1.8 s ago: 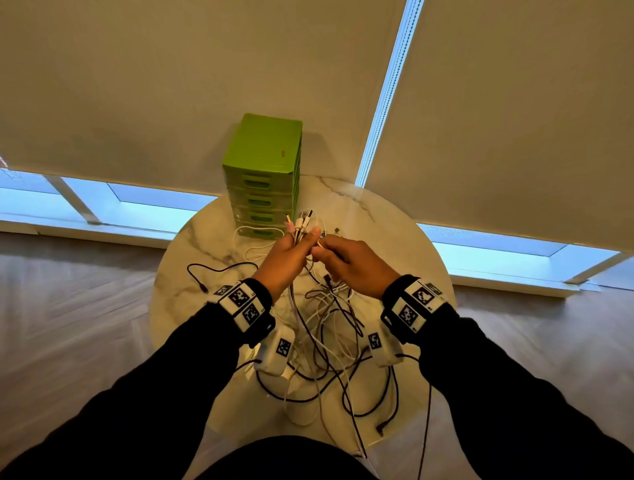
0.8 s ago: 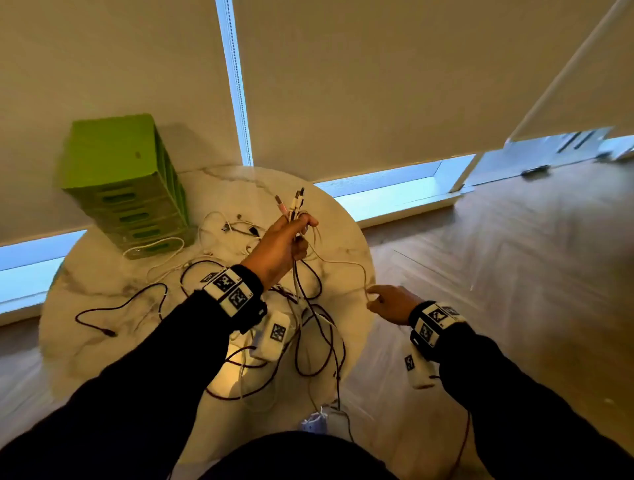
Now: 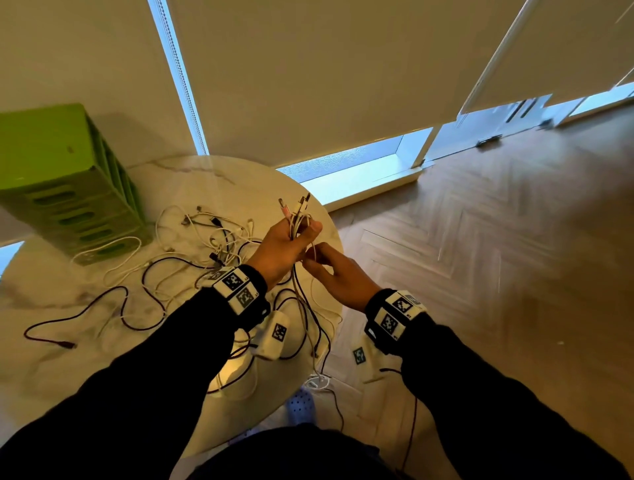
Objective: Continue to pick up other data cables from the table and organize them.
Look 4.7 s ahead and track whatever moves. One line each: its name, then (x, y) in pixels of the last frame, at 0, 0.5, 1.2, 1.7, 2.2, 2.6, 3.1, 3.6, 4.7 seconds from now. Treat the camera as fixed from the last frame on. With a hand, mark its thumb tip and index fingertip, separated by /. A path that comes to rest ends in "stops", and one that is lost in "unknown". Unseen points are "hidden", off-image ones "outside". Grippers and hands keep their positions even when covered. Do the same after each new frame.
bundle of data cables: (296, 245) (275, 246) (260, 241) (280, 241) (264, 236) (301, 227) (368, 206) (350, 230) (204, 225)
white data cable: (315, 255) (336, 337) (352, 261) hidden hidden hidden hidden hidden hidden
left hand: (318, 222)/(315, 231) (271, 209)/(286, 225) (250, 203)/(263, 218) (279, 197)/(284, 225) (259, 197)/(255, 208) (297, 210)/(314, 212) (368, 252)/(367, 260) (353, 227)/(361, 217) (211, 196)/(202, 208)
right hand: (308, 259)/(307, 259) (362, 300)/(355, 266) (353, 266)/(355, 274) (277, 294)/(292, 303) (287, 309)/(293, 273) (297, 240)/(303, 260) (361, 212)/(374, 229) (347, 239)/(354, 252) (263, 230)/(270, 238)

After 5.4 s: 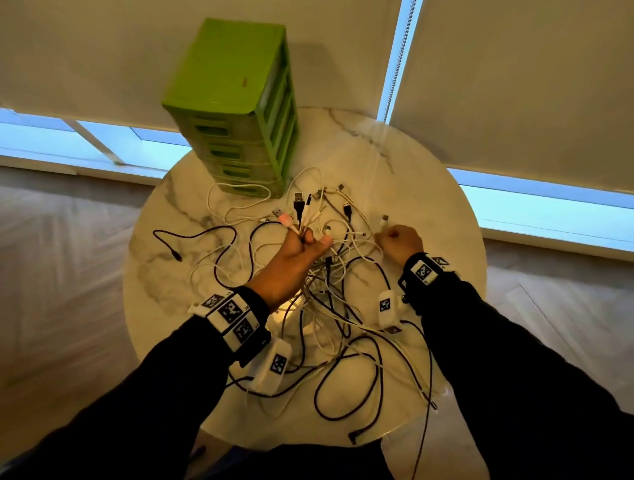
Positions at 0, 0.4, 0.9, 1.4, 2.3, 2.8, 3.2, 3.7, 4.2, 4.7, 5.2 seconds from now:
bundle of data cables: (303, 252) (294, 264) (252, 270) (240, 262) (145, 208) (228, 236) (157, 198) (217, 240) (228, 229) (325, 256) (395, 327)
white data cable: (374, 239) (388, 194) (278, 275) (258, 264) (271, 192) (248, 241) (266, 240) (243, 229) (289, 237) (462, 250) (437, 407)
left hand: (326, 237)/(312, 242) (318, 244)/(303, 249) (269, 241)/(273, 257) (236, 235)/(268, 222) (113, 136)/(137, 181) (217, 188)/(241, 225) (123, 121)/(143, 156) (218, 188)/(246, 221) (247, 195)/(253, 215) (354, 202)/(377, 223) (416, 292)/(430, 321)
right hand: (377, 233)/(383, 243) (430, 108)/(439, 112) (284, 284)/(282, 297) (246, 280)/(244, 295) (335, 228)/(343, 255) (240, 249)/(245, 263) (333, 282)/(338, 288) (243, 228)/(252, 251) (315, 267)/(319, 257) (454, 270)/(418, 264) (457, 434)/(455, 426)

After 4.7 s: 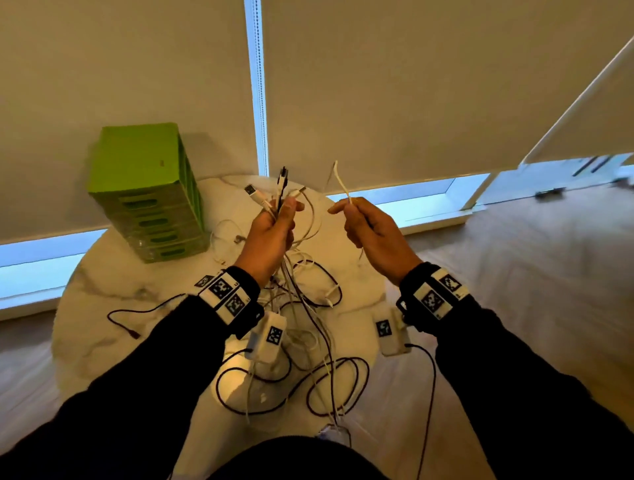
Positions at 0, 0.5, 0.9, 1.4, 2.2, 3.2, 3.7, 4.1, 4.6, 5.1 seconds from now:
bundle of data cables: (281, 238) (337, 265) (351, 280) (317, 263) (270, 230) (235, 252) (240, 251) (240, 254) (232, 253) (206, 270)
white data cable: (349, 200) (380, 312) (361, 298) (364, 311) hidden hidden hidden hidden hidden hidden
black USB cable: (180, 295) (180, 295) (180, 295) (180, 295) (180, 295) (180, 295) (269, 241) (277, 235) (267, 216) (233, 263)
left hand: (288, 196)/(303, 208) (338, 240)/(352, 250) (354, 252)/(368, 263) (328, 237)/(323, 245) (263, 201)/(260, 214) (246, 240)/(233, 237) (250, 242)/(240, 240) (253, 245)/(242, 244) (242, 230)/(237, 233) (210, 241)/(219, 248)
right hand: (349, 204)/(333, 212) (401, 335)/(399, 337) (354, 313)/(359, 294) (398, 354)/(406, 339) (348, 280)/(357, 282) (280, 244)/(274, 245) (276, 249)/(277, 248) (269, 222)/(273, 216) (253, 188)/(256, 183) (247, 266)/(254, 280)

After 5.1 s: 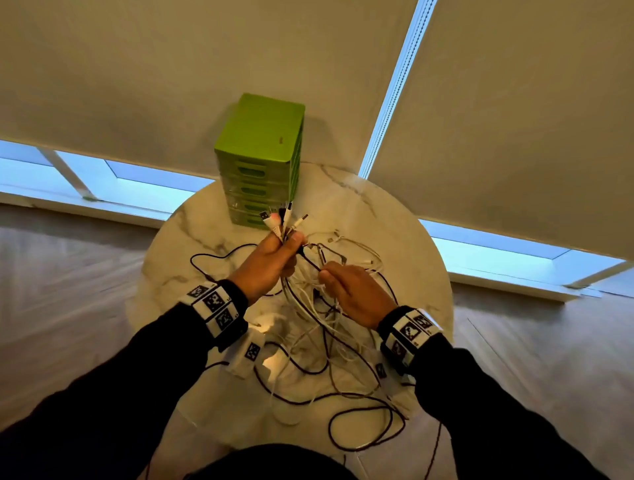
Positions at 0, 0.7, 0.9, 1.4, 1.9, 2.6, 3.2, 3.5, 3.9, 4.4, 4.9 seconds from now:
bundle of data cables: (283, 257) (289, 257) (281, 248) (241, 233) (273, 242) (240, 229) (272, 244) (242, 228) (259, 236) (372, 262) (423, 308)
black USB cable: (312, 263) (295, 272) (296, 271) (297, 207) (288, 242) (294, 199) (309, 270) (304, 273) (300, 287) (457, 395) outside
left hand: (298, 232)/(303, 241) (294, 218)/(299, 236) (276, 212)/(294, 247) (246, 203)/(246, 219) (275, 209)/(285, 227) (246, 193)/(251, 201) (297, 213)/(303, 205) (255, 193)/(250, 167) (282, 204)/(280, 182) (392, 243)/(391, 246) (455, 292)/(451, 296)
right hand: (322, 269)/(323, 284) (305, 270)/(306, 293) (308, 278)/(303, 292) (334, 217)/(333, 235) (294, 255)/(295, 273) (337, 231)/(340, 250) (326, 266)/(331, 284) (350, 269)/(350, 277) (343, 227)/(336, 238) (423, 330)/(411, 319) (484, 359)/(477, 369)

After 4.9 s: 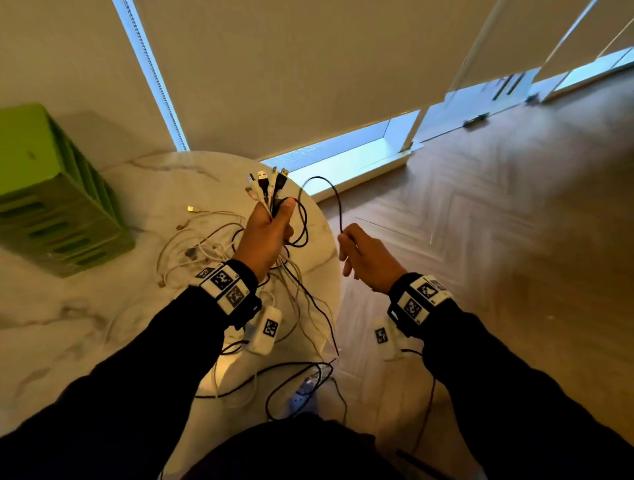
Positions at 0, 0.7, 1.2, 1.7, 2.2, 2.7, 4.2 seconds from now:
bundle of data cables: (274, 230) (254, 241) (236, 236) (206, 245) (146, 229) (138, 264) (137, 307)
black USB cable: (332, 186) (282, 261) (305, 283) (269, 274) hidden hidden hidden
left hand: (288, 201)/(288, 205) (257, 216)/(261, 215) (239, 196)/(232, 221) (198, 215)/(206, 229) (133, 186)/(111, 196) (147, 237)/(132, 249) (145, 280)/(135, 294)
right hand: (340, 235)/(342, 246) (283, 271)/(286, 273) (326, 306)/(321, 253) (263, 293)/(290, 294) (217, 350)/(221, 302) (223, 291)/(222, 289) (198, 245)/(205, 246)

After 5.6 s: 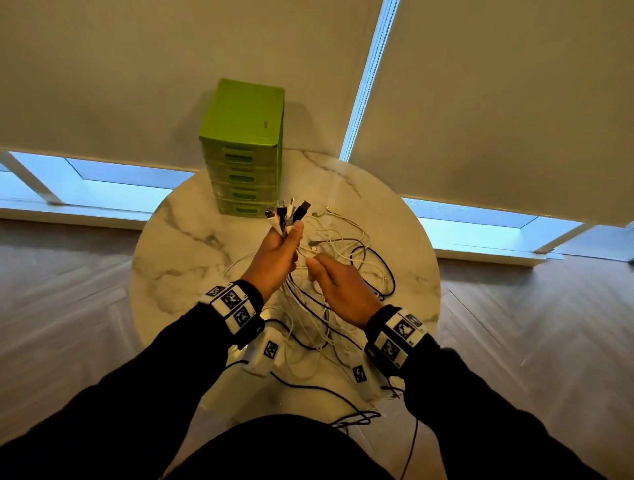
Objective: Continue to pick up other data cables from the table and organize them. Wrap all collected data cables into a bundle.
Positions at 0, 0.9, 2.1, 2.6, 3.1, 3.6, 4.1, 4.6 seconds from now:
bundle of data cables: (286, 252) (283, 255) (284, 242) (242, 215) (282, 242) (318, 234) (267, 244) (280, 245)
white data cable: (307, 255) (297, 263) (301, 227) (301, 248) (322, 223) (358, 261) (309, 275) (309, 278)
left hand: (299, 221)/(302, 222) (278, 219)/(291, 243) (281, 205)/(298, 229) (225, 170)/(235, 188) (295, 205)/(296, 227) (341, 207)/(332, 221) (290, 220)/(281, 232) (301, 218)/(295, 231)
right hand: (311, 260)/(310, 279) (298, 268)/(305, 302) (293, 238)/(301, 245) (330, 285)/(342, 312) (328, 221)/(332, 239) (347, 265)/(353, 279) (312, 295)/(318, 306) (327, 322)/(327, 306)

